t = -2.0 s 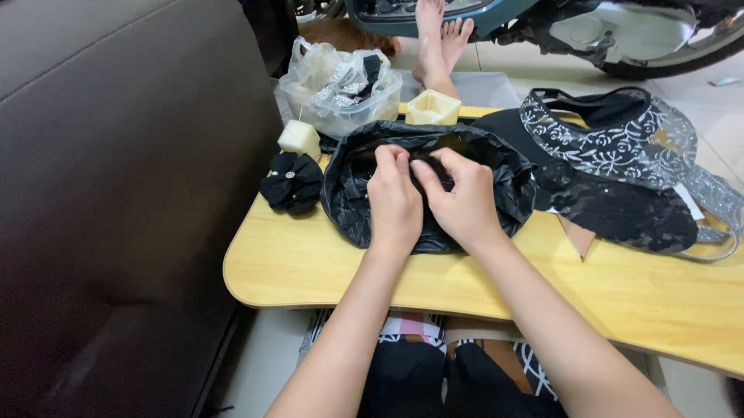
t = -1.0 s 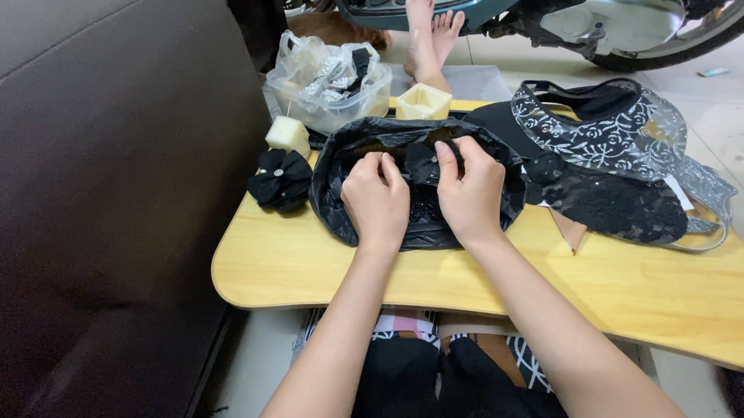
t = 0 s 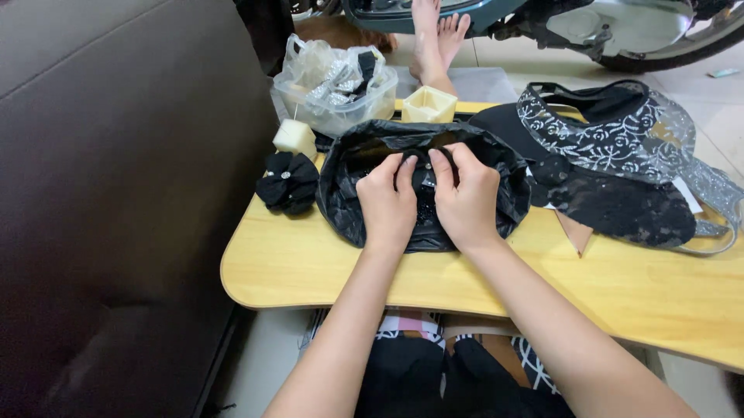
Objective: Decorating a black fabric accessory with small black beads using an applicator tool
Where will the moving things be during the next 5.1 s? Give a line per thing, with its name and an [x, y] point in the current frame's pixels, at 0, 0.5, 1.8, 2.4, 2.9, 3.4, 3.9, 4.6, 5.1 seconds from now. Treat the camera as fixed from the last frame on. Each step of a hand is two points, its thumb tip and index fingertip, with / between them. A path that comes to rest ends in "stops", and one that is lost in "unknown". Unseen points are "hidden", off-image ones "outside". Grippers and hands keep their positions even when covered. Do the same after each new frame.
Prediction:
black fabric flower with rhinestone center: [424, 166] [434, 153] [401, 162] [427, 163] [428, 161] [429, 159] [436, 157] [431, 168] [421, 171]
left hand: [411, 155]/[414, 158] [431, 161]/[434, 157] [369, 151]/[380, 152] [409, 151]/[407, 149] [400, 147]/[404, 160] [397, 148]/[403, 162] [416, 149]/[409, 153] [406, 150]/[412, 153] [396, 150]/[400, 160]
right hand: [436, 150]/[433, 160] [451, 135]/[441, 149] [411, 169]/[421, 153] [425, 152]/[426, 161] [422, 152]/[427, 158] [418, 156]/[431, 158] [422, 150]/[439, 156] [427, 151]/[430, 162] [422, 157]/[423, 170]

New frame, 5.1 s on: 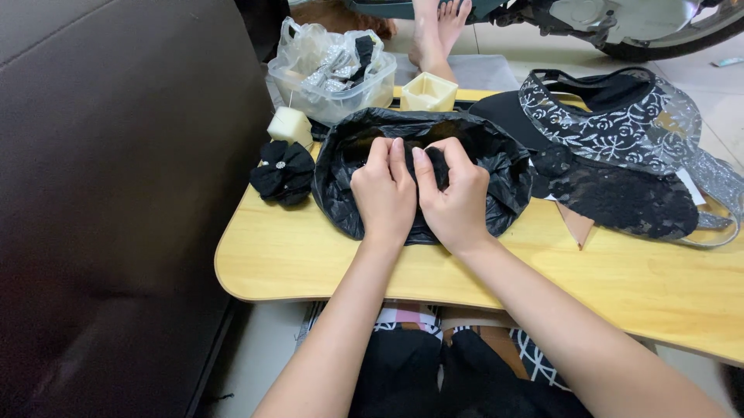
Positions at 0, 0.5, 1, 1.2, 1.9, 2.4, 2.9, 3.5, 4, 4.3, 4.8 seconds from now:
black fabric flower with rhinestone center: [421, 163] [419, 162] [417, 163] [418, 163] [446, 151] [428, 164] [429, 158] [311, 118] [291, 154] [279, 174] [279, 174]
left hand: [395, 141]/[399, 151] [396, 139]/[400, 149] [396, 142]/[400, 153] [396, 142]/[401, 155] [393, 142]/[400, 155] [423, 146]/[426, 152] [411, 143]/[410, 147] [275, 119]/[289, 124] [302, 161]/[302, 131] [363, 178]/[359, 151] [345, 176]/[349, 108]
right hand: [422, 148]/[423, 162] [439, 143]/[430, 154] [437, 144]/[429, 151] [436, 144]/[430, 150] [475, 134]/[469, 135] [447, 140]/[439, 143] [480, 127]/[460, 144] [471, 132]/[450, 150] [475, 134]/[461, 135] [488, 125]/[472, 118] [477, 150]/[452, 128]

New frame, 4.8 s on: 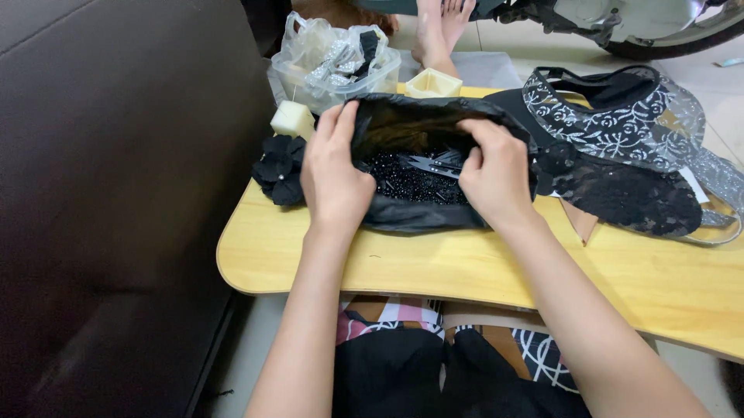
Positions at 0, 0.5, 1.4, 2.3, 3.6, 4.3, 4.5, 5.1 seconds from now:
black plastic bag of beads: [424, 166] [435, 167] [437, 163] [431, 166] [428, 140] [424, 125] [428, 120] [427, 129]
black-handled thread snips: [439, 166] [447, 167] [450, 158] hidden hidden hidden hidden [523, 178]
left hand: [347, 171]/[353, 103] [358, 180]/[358, 120] [431, 173]/[421, 146] [359, 174]/[366, 150] [344, 119]/[336, 81] [386, 155]/[346, 88] [388, 156]/[332, 94] [409, 174]/[375, 114]
right hand: [479, 147]/[455, 124] [463, 182]/[469, 169] [465, 153]/[462, 149] [514, 132]/[535, 123] [500, 99]/[501, 89] [465, 128]/[474, 134] [455, 138]/[467, 161] [442, 164]/[456, 171]

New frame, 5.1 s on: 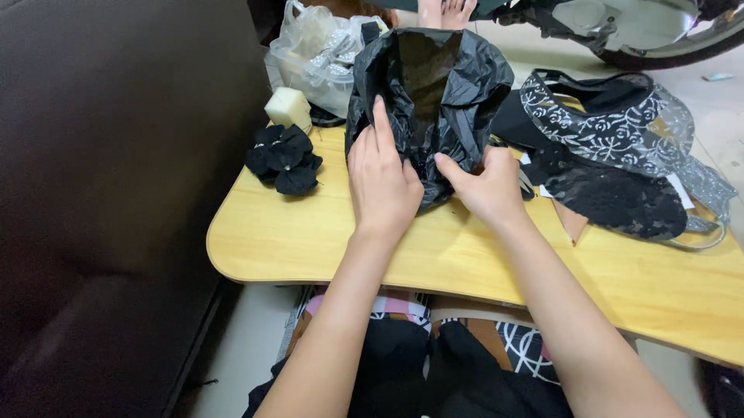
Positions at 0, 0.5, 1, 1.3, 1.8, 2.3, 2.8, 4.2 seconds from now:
left hand: [405, 165]/[375, 101] [397, 164]/[361, 96] [392, 160]/[351, 93] [392, 161]/[352, 93] [382, 160]/[352, 83] [373, 171]/[360, 82] [376, 171]/[368, 85] [406, 141]/[406, 101]
right hand: [439, 156]/[452, 165] [443, 161]/[465, 185] [438, 164]/[464, 185] [435, 160]/[464, 185] [441, 159]/[458, 171] [448, 158]/[473, 137] [447, 163]/[469, 128] [457, 134]/[453, 121]

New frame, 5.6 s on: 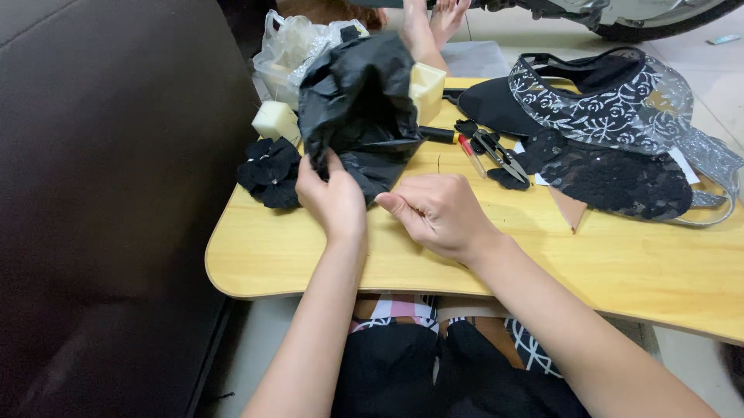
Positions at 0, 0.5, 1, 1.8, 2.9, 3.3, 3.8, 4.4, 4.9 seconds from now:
black plastic bag of beads: [359, 118] [397, 107] [400, 110] [403, 108] [418, 116] [421, 119] [405, 138] [420, 128] [427, 146]
left hand: [325, 155]/[323, 147] [375, 162]/[375, 139] [391, 163]/[393, 143] [400, 170]/[402, 152] [416, 172]/[418, 169] [415, 180]/[413, 153] [346, 147]/[344, 131] [405, 146]/[416, 140] [403, 138]/[423, 91]
right hand: [383, 191]/[406, 220] [403, 158]/[412, 193] [420, 150]/[420, 167] [411, 161]/[400, 143] [429, 156]/[433, 167] [432, 153]/[440, 171] [462, 135]/[466, 129] [447, 123]/[447, 107] [451, 147]/[495, 102]

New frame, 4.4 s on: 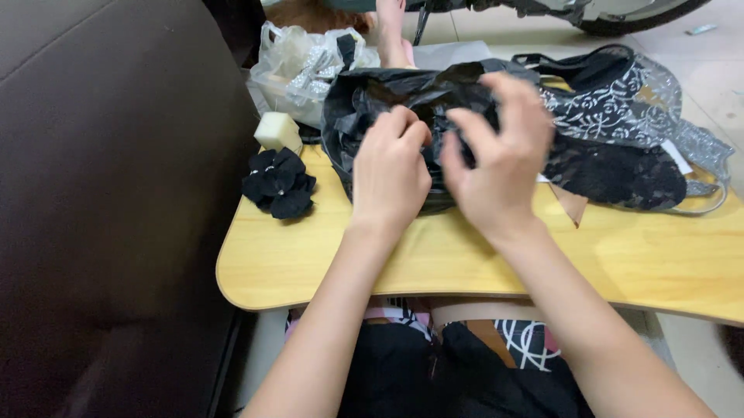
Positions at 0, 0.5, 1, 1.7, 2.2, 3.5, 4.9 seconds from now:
black plastic bag of beads: [424, 134] [429, 150] [423, 158] [413, 171] [409, 178] [407, 172] [394, 186]
left hand: [410, 152]/[422, 145] [406, 143]/[425, 97] [403, 102]/[407, 100] [401, 132]/[387, 137] [403, 149]/[414, 140] [355, 174]/[359, 157] [402, 234]/[358, 155]
right hand: [452, 128]/[452, 113] [452, 149]/[493, 104] [458, 128]/[451, 122] [471, 138]/[469, 119] [424, 159]/[439, 161] [458, 147]/[429, 157] [429, 227]/[430, 144]

